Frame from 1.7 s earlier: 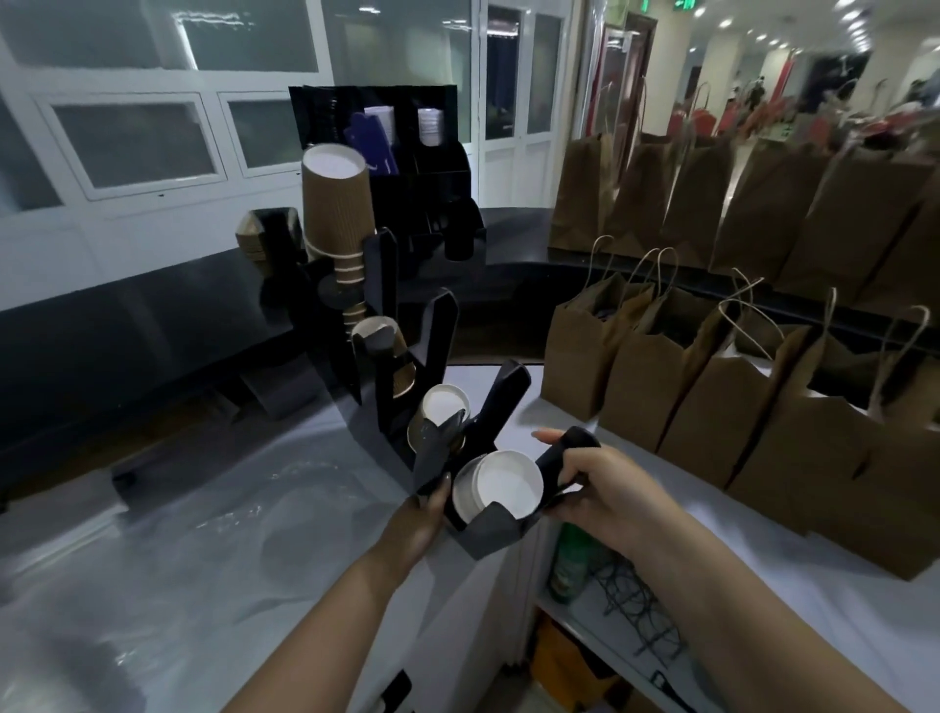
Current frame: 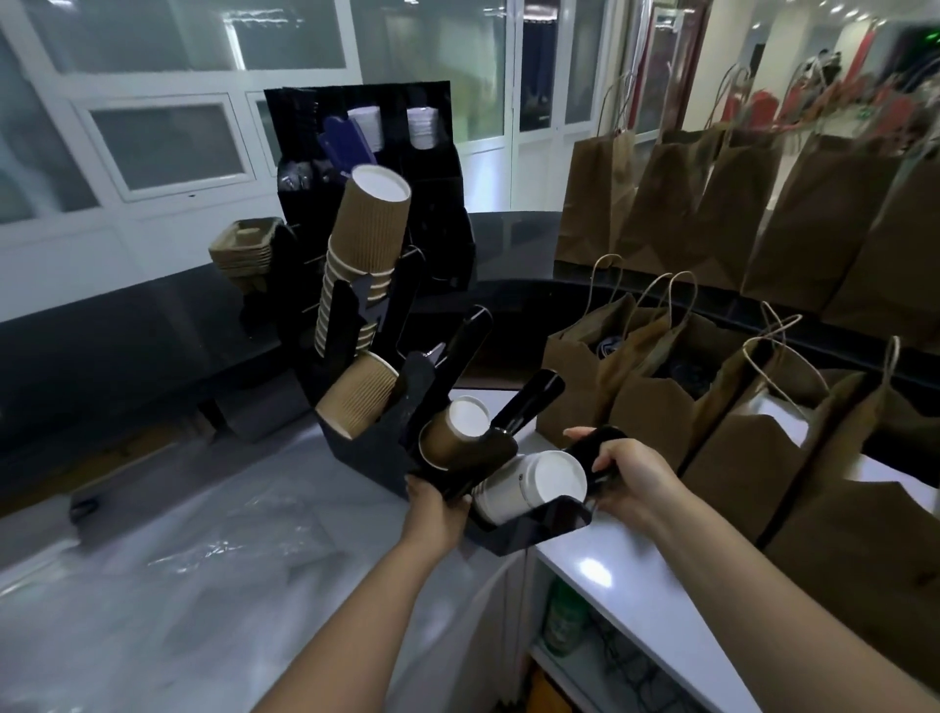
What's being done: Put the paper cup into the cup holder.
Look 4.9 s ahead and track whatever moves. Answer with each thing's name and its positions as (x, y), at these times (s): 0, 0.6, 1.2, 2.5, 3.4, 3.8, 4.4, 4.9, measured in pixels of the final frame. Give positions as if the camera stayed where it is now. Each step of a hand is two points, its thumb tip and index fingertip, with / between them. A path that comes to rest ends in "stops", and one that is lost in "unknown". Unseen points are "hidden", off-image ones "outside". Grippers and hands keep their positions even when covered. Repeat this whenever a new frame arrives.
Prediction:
black tiered cup holder: (404, 434) (426, 418) (430, 423) (436, 415) stops
single brown paper cup: (357, 394) (357, 394) (378, 396) (433, 380) (441, 364) stops
empty clear plastic bag: (162, 617) (162, 617) (162, 617) (162, 617) (162, 617) (162, 617) (140, 655) (158, 632)
left hand: (452, 494)/(421, 475) (481, 484)/(427, 457) (416, 421)/(348, 410) (421, 391)/(417, 358) (307, 547)/(303, 528) (221, 689)/(222, 647) outside outside
right hand: (603, 474)/(565, 440) (622, 453)/(594, 423) (604, 494)/(594, 490) (425, 417)/(419, 371) (401, 493)/(386, 495) (306, 624)/(290, 628) outside (101, 592)/(90, 621)

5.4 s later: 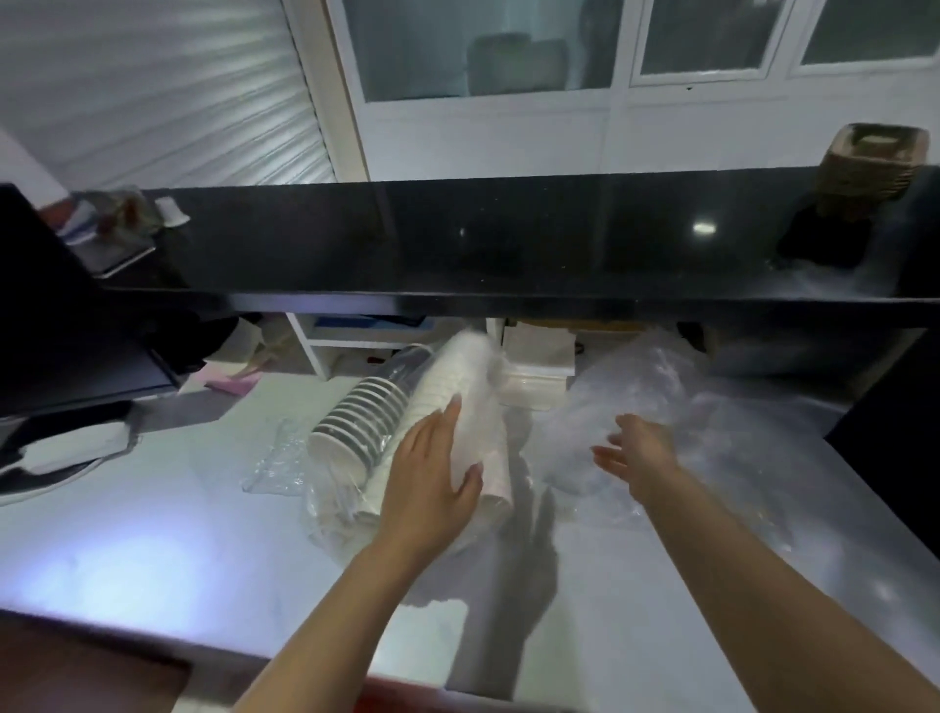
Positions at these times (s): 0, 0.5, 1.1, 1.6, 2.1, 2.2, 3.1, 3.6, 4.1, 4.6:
empty clear plastic bag: (632, 412) (598, 426) stops
clear plastic bag of cup stacks: (407, 438) (415, 444) (433, 461) (436, 452) (431, 456) (429, 456) (429, 483) (447, 474) (435, 472) (446, 469)
left hand: (477, 460)/(455, 398) (352, 541)/(347, 513) (401, 621)/(397, 550) (371, 626)/(394, 592) (332, 611)/(346, 602) (345, 604)/(350, 599) (357, 630)/(344, 645) (329, 671)/(330, 624) (323, 568)/(333, 576) (298, 589)/(310, 603)
right hand: (614, 421)/(612, 426) (435, 525)/(431, 524) (455, 614)/(458, 583) (432, 600)/(419, 563) (432, 607)/(431, 620) (427, 603)/(425, 605) (454, 616)/(443, 596) (430, 679)/(417, 666) (383, 609)/(358, 575) (389, 570)/(399, 551)

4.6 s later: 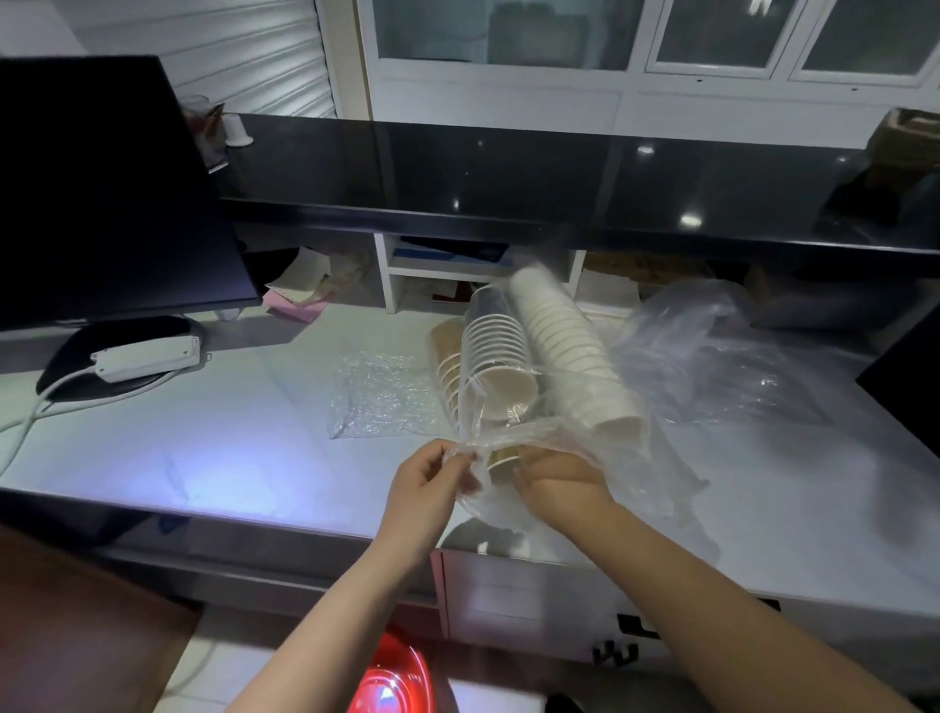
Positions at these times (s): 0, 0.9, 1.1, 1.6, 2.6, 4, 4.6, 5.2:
clear plastic bag of cup stacks: (536, 390) (542, 393) (552, 397) (556, 397) (559, 403) (566, 410) (550, 413) (550, 413)
short stack of brown ribbed cups: (536, 441) (535, 440) (550, 448) (543, 461) (537, 485) (530, 524) (533, 530) (715, 621)
left hand: (467, 455)/(478, 468) (479, 455)/(476, 423) (518, 481)/(498, 409) (545, 505)/(501, 425) (451, 451)/(460, 418) (472, 482)/(458, 424) (526, 492)/(513, 534) (727, 580)/(708, 622)
right hand: (521, 457)/(519, 447) (540, 448)/(545, 451) (550, 487)/(553, 481) (534, 489)/(544, 479) (581, 514)/(568, 507) (579, 549)/(555, 486) (576, 539)/(554, 482) (738, 645)/(746, 563)

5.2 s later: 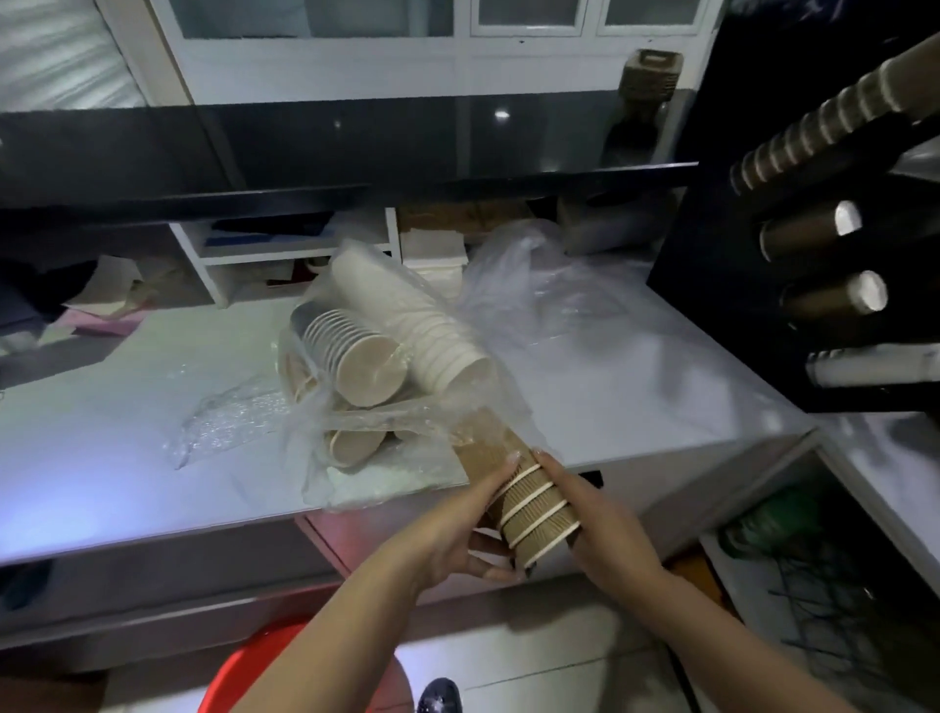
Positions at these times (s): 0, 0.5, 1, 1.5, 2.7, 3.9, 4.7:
single brown paper cup: (808, 231) (808, 231) (808, 231) (835, 237) hidden hidden hidden
clear plastic bag of cup stacks: (389, 368) (389, 368) (389, 368) (389, 368) (389, 368) (389, 368) (414, 362)
short stack of brown ribbed cups: (514, 492) (724, 468) (857, 330) outside (805, 249) stops
left hand: (521, 458)/(528, 501) (869, 481)/(796, 483) outside outside/(939, 136) (885, 214)/(868, 195) (747, 326)/(759, 324) (474, 422)/(459, 398)
right hand: (547, 510)/(535, 441) (855, 553)/(903, 466) outside outside (925, 193)/outside (830, 310)/(830, 305) (474, 466)/(455, 468)

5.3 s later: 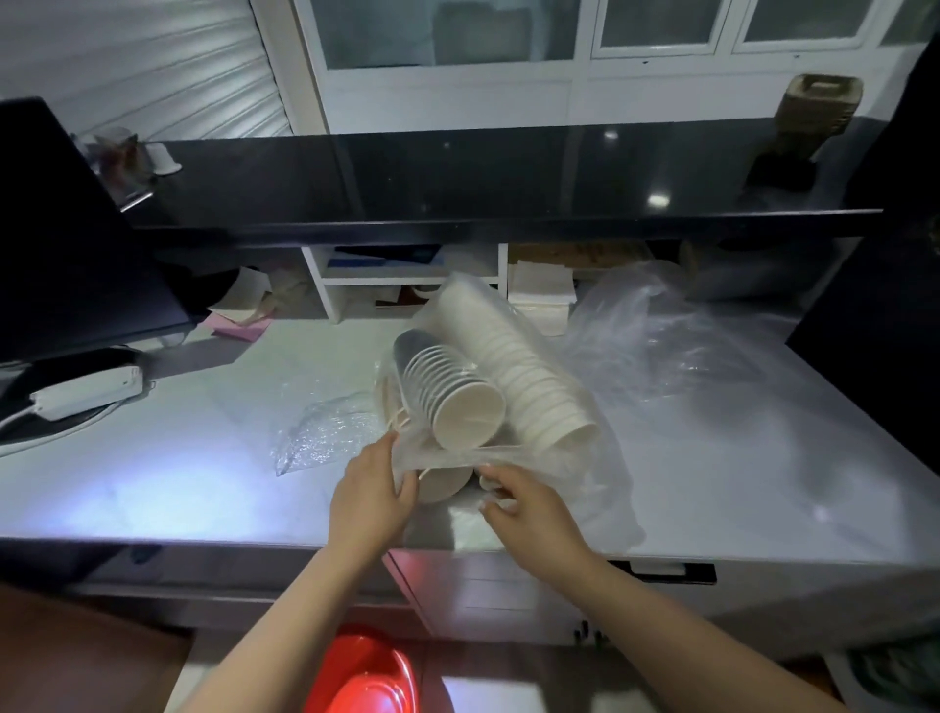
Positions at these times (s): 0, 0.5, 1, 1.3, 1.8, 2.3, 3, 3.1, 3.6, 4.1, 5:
clear plastic bag of cup stacks: (492, 397) (494, 394) (512, 383) (511, 383) (522, 377) (532, 372) (519, 376) (514, 371) (475, 417) stops
stack of brown ribbed cups: (423, 453) (429, 438) (438, 426) (438, 431) (477, 457) (511, 451) (540, 458) (548, 448) (705, 332) outside outside
left hand: (412, 467)/(394, 435) (408, 427)/(418, 445) (461, 438)/(454, 454) (461, 474)/(448, 464) (448, 456)/(442, 439) (447, 428)/(450, 409) (475, 403)/(460, 380) (491, 397)/(479, 357) (621, 260)/(582, 267) outside/(937, 317) outside
right hand: (482, 498)/(473, 462) (449, 469)/(462, 444) (461, 448)/(473, 454) (463, 463)/(476, 446) (482, 471)/(504, 437) (512, 473)/(554, 419) (567, 480)/(595, 416) (582, 473)/(608, 404) (761, 339)/(789, 319) outside outside

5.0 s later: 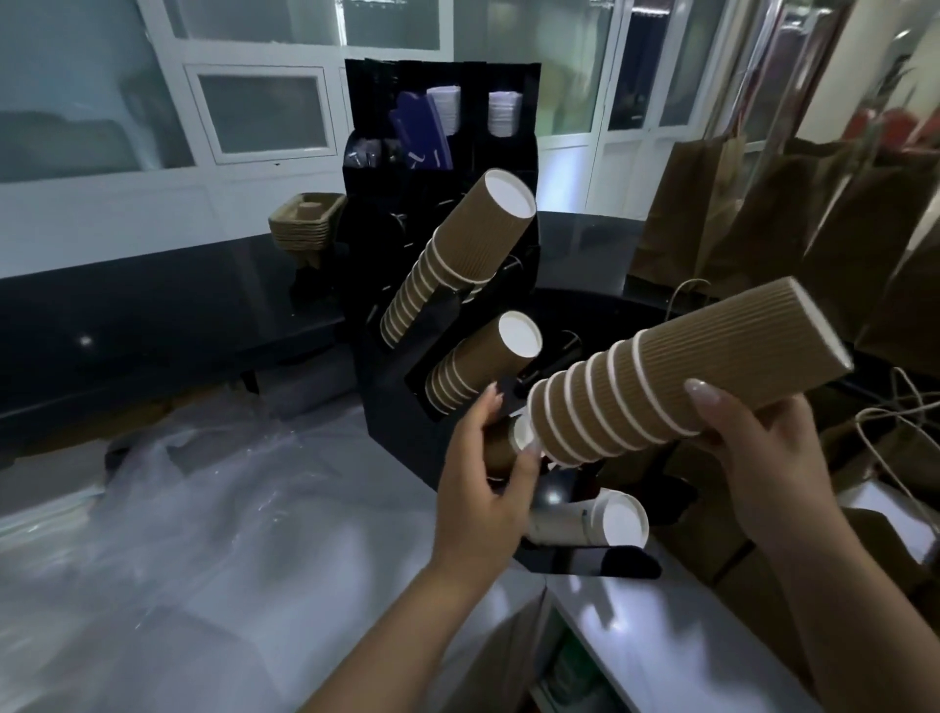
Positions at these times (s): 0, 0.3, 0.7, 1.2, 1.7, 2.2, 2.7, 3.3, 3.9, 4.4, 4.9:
clear plastic bag of cup stacks: (73, 662) (73, 662) (73, 662) (73, 662) (73, 662) (73, 662) (73, 662) (73, 662) (118, 617) (150, 598) (153, 593)
stack of brown ribbed cups: (683, 375) (685, 358) (595, 383) (566, 406) (555, 408) (557, 411) (562, 428) (536, 476) (536, 476) hidden hidden
left hand: (538, 442)/(503, 384) (494, 447)/(501, 438) (522, 438)/(510, 406) (513, 430)/(501, 410) (512, 435)/(500, 414) (518, 437)/(502, 410) (523, 451)/(498, 427) (270, 592)/(287, 573) outside outside outside
right hand: (703, 395)/(691, 354) (679, 379)/(707, 334) (590, 397)/(624, 357) (549, 427)/(590, 384) (562, 404)/(592, 371) (566, 410)/(596, 381) (577, 415)/(615, 367) (264, 607)/(274, 569) outside outside outside/(34, 704)

